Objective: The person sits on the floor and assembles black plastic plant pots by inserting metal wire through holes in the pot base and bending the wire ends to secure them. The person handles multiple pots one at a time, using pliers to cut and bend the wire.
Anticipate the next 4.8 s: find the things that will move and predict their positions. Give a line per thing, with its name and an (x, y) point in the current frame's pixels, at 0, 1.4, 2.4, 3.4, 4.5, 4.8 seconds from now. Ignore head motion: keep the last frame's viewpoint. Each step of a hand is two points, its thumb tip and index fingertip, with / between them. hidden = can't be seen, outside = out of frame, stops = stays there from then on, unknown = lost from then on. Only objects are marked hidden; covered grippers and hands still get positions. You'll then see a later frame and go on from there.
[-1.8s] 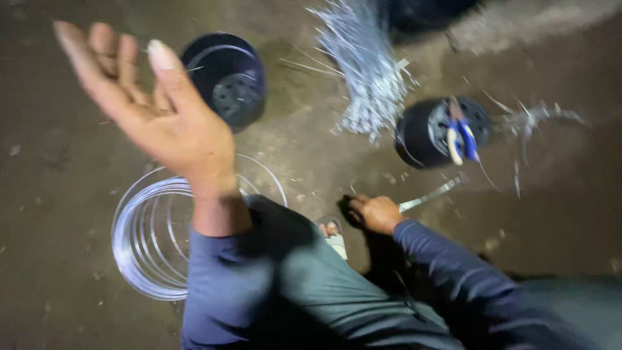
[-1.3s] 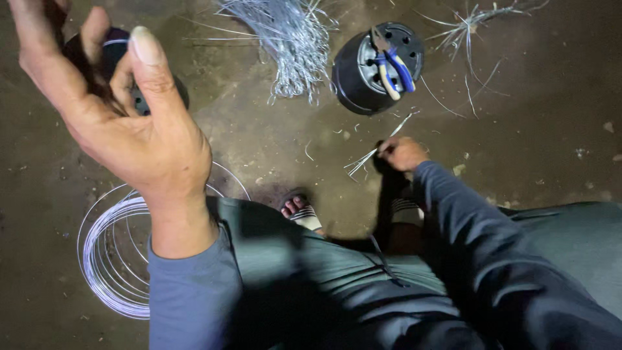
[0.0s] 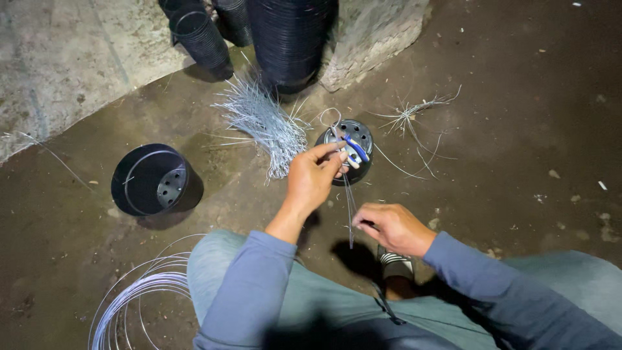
three-legged wire hanger with hook: (344, 167) (370, 177) (372, 177) (354, 167) (398, 136) (497, 42)
left hand: (343, 156)/(344, 145) (364, 183)/(366, 183) (363, 175)/(359, 178) (352, 163)/(353, 158) outside outside
right hand: (361, 230)/(359, 223) (377, 173)/(375, 174) (384, 168)/(378, 172) (361, 175)/(364, 167) (409, 150)/(404, 149) (449, 118)/(440, 116)

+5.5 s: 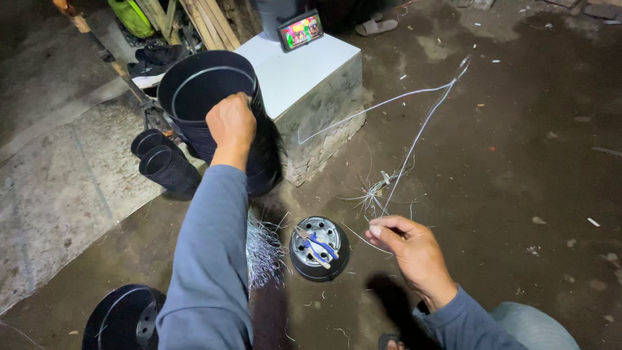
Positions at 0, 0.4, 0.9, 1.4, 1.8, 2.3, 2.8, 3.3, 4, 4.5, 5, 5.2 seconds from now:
three-legged wire hanger with hook: (417, 138) (437, 136) (365, 185) (300, 188) (298, 189) (303, 192) (277, 200) (258, 201) (257, 216) (234, 244) (241, 285) (234, 288)
black plastic plant pot: (209, 92) (211, 72) (314, 308) (301, 330) (285, 330) (283, 333) (278, 331) (265, 331) (296, 342) (287, 340) (279, 335) (276, 334)
left hand: (248, 93)/(247, 95) (155, 45)/(154, 43) (280, 282)/(283, 274) (287, 312)/(290, 303) (286, 317)/(286, 308) (286, 319)/(286, 310) (292, 326)/(291, 315) (294, 334)/(293, 326) (295, 324)/(294, 313) (297, 326)/(292, 314) (306, 330)/(302, 321) (307, 332)/(303, 324)
right hand: (378, 229)/(371, 224) (395, 217)/(393, 206) (351, 278)/(351, 268) (326, 294)/(326, 285) (325, 292)/(324, 284) (324, 292)/(323, 284) (327, 296)/(325, 289) (323, 303)/(321, 296) (323, 297)/(320, 287) (320, 301)/(316, 292) stops

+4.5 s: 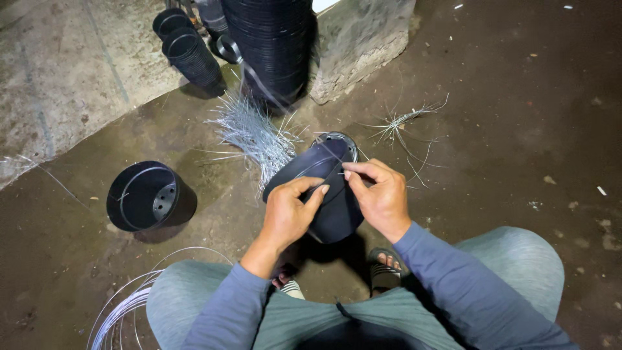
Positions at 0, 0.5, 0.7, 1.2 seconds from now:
three-legged wire hanger with hook: (279, 105) (278, 147) (272, 149) (289, 133)

